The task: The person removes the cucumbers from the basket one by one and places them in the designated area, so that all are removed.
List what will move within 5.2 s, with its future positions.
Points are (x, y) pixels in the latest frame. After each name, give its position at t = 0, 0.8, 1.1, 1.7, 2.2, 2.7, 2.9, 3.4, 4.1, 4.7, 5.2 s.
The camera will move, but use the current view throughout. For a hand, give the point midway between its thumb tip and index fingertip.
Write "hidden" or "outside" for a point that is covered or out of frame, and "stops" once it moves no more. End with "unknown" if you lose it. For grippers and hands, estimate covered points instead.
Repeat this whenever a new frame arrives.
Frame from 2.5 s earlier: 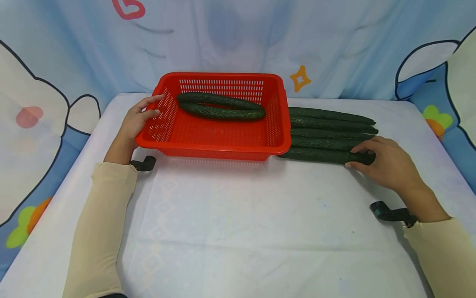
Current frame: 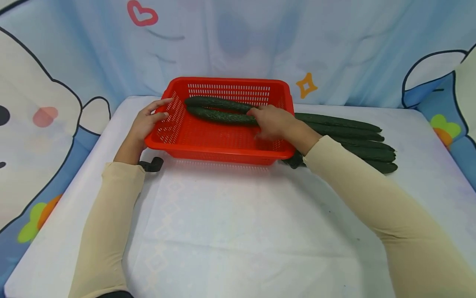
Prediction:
thick curved green cucumber: (228, 118) (226, 121) (226, 120) (227, 126) (226, 127) (227, 127) (227, 130) (226, 132) (228, 124) stops
right hand: (264, 127) (267, 133) (268, 134) (270, 138) (267, 138) (266, 137) (268, 141) (263, 141) (254, 127) stops

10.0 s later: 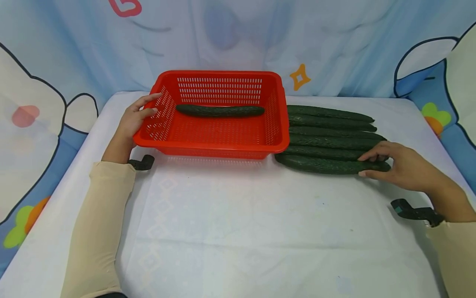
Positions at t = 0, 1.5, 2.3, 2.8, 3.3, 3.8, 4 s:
right hand: (370, 169) (345, 171) (340, 169) (330, 165) (282, 126) (261, 118) (259, 116)

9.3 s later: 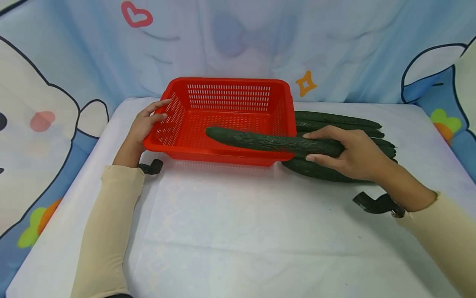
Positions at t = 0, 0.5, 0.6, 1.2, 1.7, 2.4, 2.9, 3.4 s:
slender dark green cucumber: (276, 143) (311, 182) (317, 185) (343, 186) (346, 187) (347, 187) (347, 188) hidden
right hand: (319, 150) (351, 187) (355, 189) (379, 189) (385, 191) (392, 192) (392, 192) unknown

